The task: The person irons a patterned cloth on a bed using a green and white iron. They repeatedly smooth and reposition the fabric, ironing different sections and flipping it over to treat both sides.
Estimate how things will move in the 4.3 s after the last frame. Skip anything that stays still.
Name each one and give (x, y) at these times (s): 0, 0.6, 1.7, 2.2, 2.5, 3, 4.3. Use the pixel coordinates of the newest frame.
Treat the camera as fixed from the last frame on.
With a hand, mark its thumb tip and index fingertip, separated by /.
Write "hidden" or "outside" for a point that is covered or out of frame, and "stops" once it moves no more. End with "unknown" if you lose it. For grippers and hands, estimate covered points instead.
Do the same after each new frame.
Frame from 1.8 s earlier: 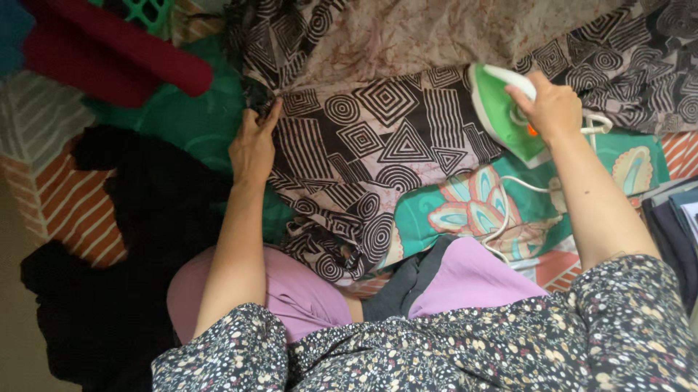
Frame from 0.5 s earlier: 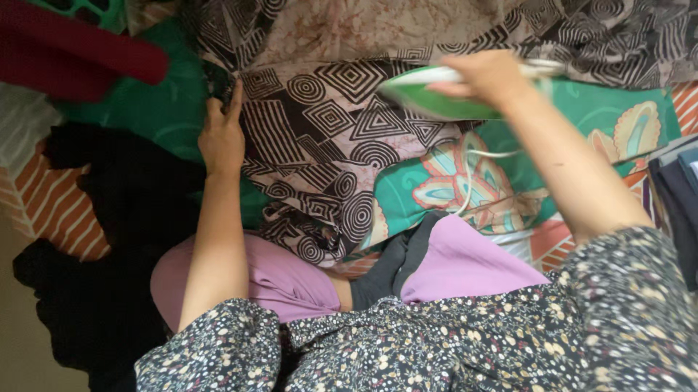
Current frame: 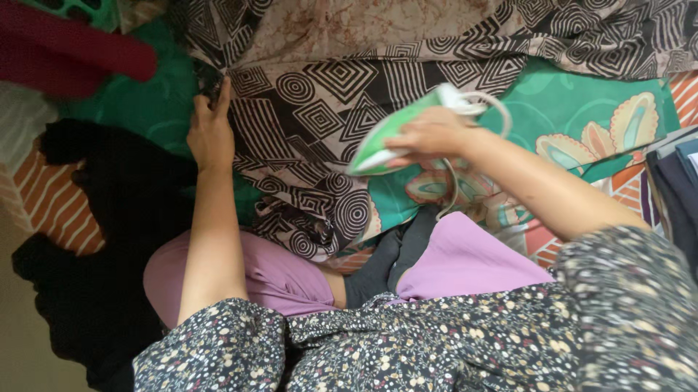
green and white iron: (406, 133) (371, 154) (388, 70) (316, 91) (395, 72) (474, 97) (365, 143)
black and beige patterned cloth: (360, 82) (351, 87) (369, 70) stops
left hand: (211, 117)/(225, 79) (286, 122)/(276, 98) (259, 121)/(229, 99) (249, 124)/(225, 102) (251, 125)/(225, 104) (246, 125)/(222, 103) (242, 121)/(233, 102)
right hand: (395, 165)/(398, 144) (356, 179)/(361, 155) (364, 64)/(388, 47) (296, 94)/(309, 70) (372, 67)/(391, 46) (462, 94)/(479, 74) (346, 160)/(365, 139)

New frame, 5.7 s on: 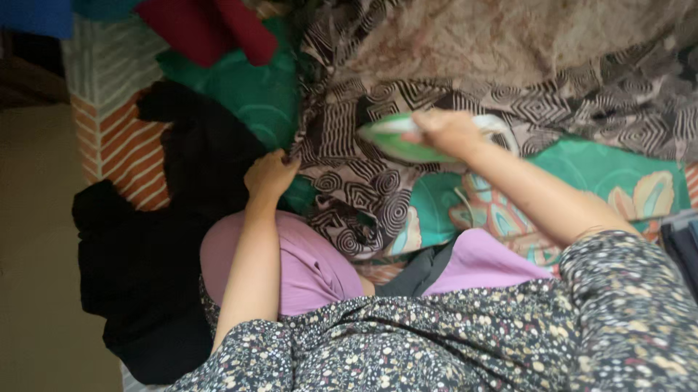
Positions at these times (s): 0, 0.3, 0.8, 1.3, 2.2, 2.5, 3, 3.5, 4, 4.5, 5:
green and white iron: (414, 136) (524, 124) (478, 170) (625, 208) (697, 198) stops
black and beige patterned cloth: (436, 87) (437, 102) (431, 109) (431, 109) (434, 106) (426, 117) (431, 132) (396, 116) (416, 118) (424, 117) (410, 130)
left hand: (298, 160)/(286, 164) (295, 160)/(282, 165) (299, 155)/(290, 147) (406, 208)/(422, 174) (384, 191)/(407, 167) (375, 245)/(399, 217) (340, 145)/(351, 116) (285, 141)/(298, 115) (406, 220)/(423, 175) (240, 143)/(243, 115) (334, 195)/(315, 172)
right hand: (407, 139)/(420, 120) (506, 106)/(532, 102) (441, 179)/(457, 165) (616, 189)/(638, 203) (571, 196)/(607, 195) (539, 168)/(552, 167) (603, 120)/(605, 130) (572, 54)/(569, 57) (532, 148)/(527, 131) (463, 202)/(466, 183) (526, 167)/(524, 174)

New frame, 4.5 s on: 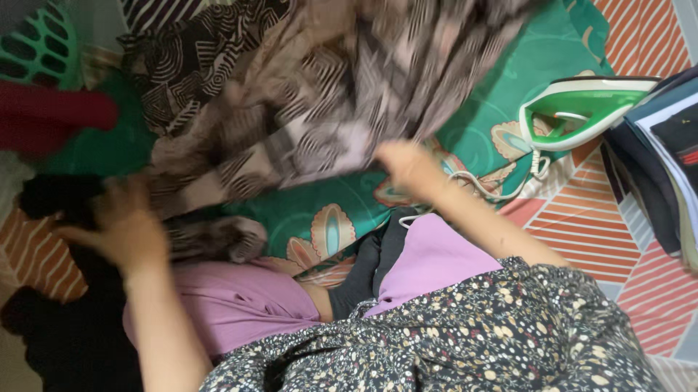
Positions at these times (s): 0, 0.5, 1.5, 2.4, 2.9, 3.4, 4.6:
black and beige patterned cloth: (322, 103) (325, 114) (330, 106) (313, 107) (226, 32) (300, 89) (345, 103)
left hand: (141, 207)/(130, 178) (250, 225)/(227, 207) (163, 207)/(176, 198) (69, 162)/(86, 175) outside (283, 219)/(273, 207) (277, 159)/(273, 134)
right hand: (386, 177)/(381, 158) (443, 113)/(446, 120) (509, 120)/(501, 121) unknown

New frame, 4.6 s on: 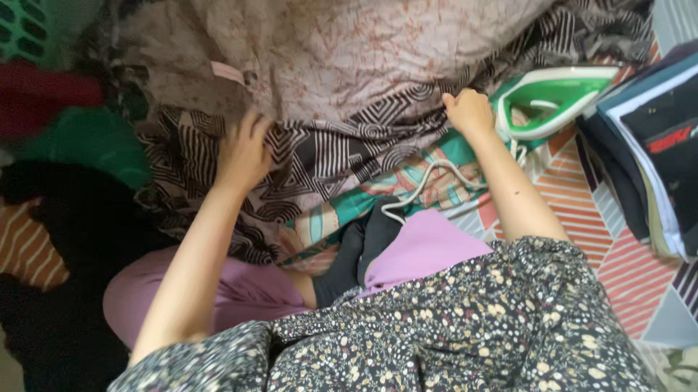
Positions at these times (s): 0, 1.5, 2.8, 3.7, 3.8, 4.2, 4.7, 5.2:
green and white iron: (553, 102) (553, 102) (542, 69) (437, 85) (410, 107) (460, 48) (447, 50) (337, 66)
left hand: (269, 153)/(265, 127) (317, 182)/(295, 137) (312, 213)/(282, 162) (321, 178)/(291, 139) (326, 147)/(315, 118) (334, 78)/(326, 78) (306, 80)/(300, 73) (247, 118)/(234, 113)
right hand: (446, 99)/(459, 102) (429, 126)/(437, 110) (535, 102)/(564, 84) (441, 78)/(454, 62) (417, 116)/(425, 92) (451, 64)/(467, 47) (434, 67)/(461, 54) (340, 97)/(358, 74)

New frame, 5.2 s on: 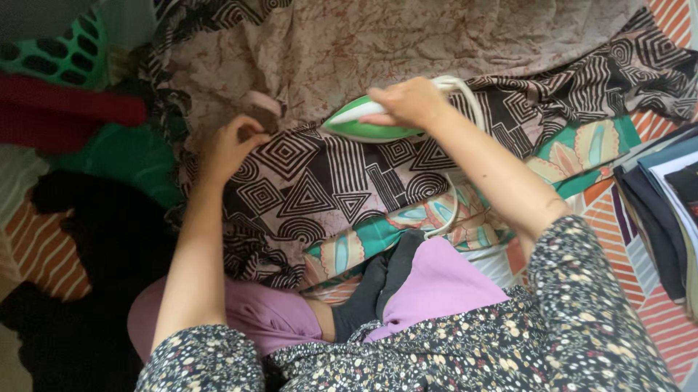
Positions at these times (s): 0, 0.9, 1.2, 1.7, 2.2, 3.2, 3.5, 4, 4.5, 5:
green and white iron: (376, 118) (416, 117) (293, 153) (488, 109) (384, 162) (397, 187) (415, 186) (457, 168) (402, 161) (436, 120)
left hand: (269, 138)/(257, 131) (195, 143)/(191, 159) (191, 142)/(189, 152) (196, 142)/(193, 156) (192, 142)/(187, 154) (311, 237)/(264, 186) (310, 242)/(264, 186) stops
right hand: (363, 123)/(383, 102) (412, 116)/(433, 99) (288, 162)/(305, 139) (483, 88)/(509, 83) (379, 176)/(393, 153) (387, 210)/(409, 190) (413, 203)/(432, 185) (452, 165)/(469, 146) (399, 169)/(422, 152) (428, 110)/(456, 100)

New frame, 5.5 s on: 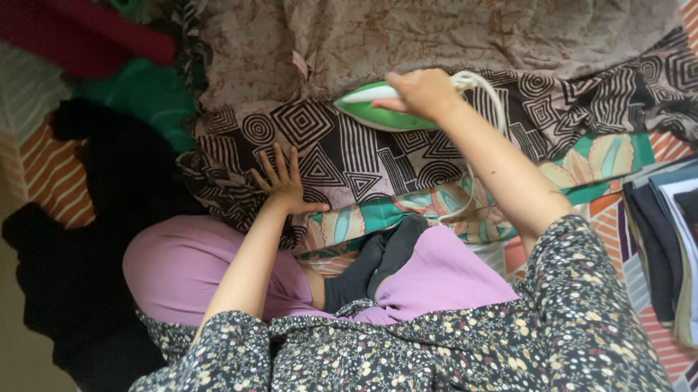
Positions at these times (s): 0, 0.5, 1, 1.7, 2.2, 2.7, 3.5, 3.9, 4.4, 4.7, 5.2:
green and white iron: (390, 106) (481, 113) (434, 167) (562, 176) (633, 168) (619, 170) stops
black and beige patterned cloth: (398, 87) (398, 87) (398, 87) (398, 87) (398, 87) (398, 87) (325, 70) (288, 77) (308, 81) (323, 95) (321, 55)
left hand: (327, 210)/(289, 147) (326, 213)/(289, 150) (326, 210)/(289, 147) (325, 197)/(294, 144) (351, 190)/(354, 164) (336, 180)/(350, 150) (40, 168)/(21, 145) (185, 143)/(176, 142) (193, 107)/(205, 110) (170, 129)/(193, 117) (183, 41)/(193, 64)
right hand: (375, 105)/(400, 88) (484, 94)/(509, 89) (429, 164)/(447, 149) (559, 154)/(577, 164) (600, 182)/(621, 187) (530, 181)/(540, 182) (520, 111)/(512, 105) (481, 138)/(475, 132) (516, 136)/(509, 128) (564, 154)/(555, 137) (477, 61)/(467, 49)

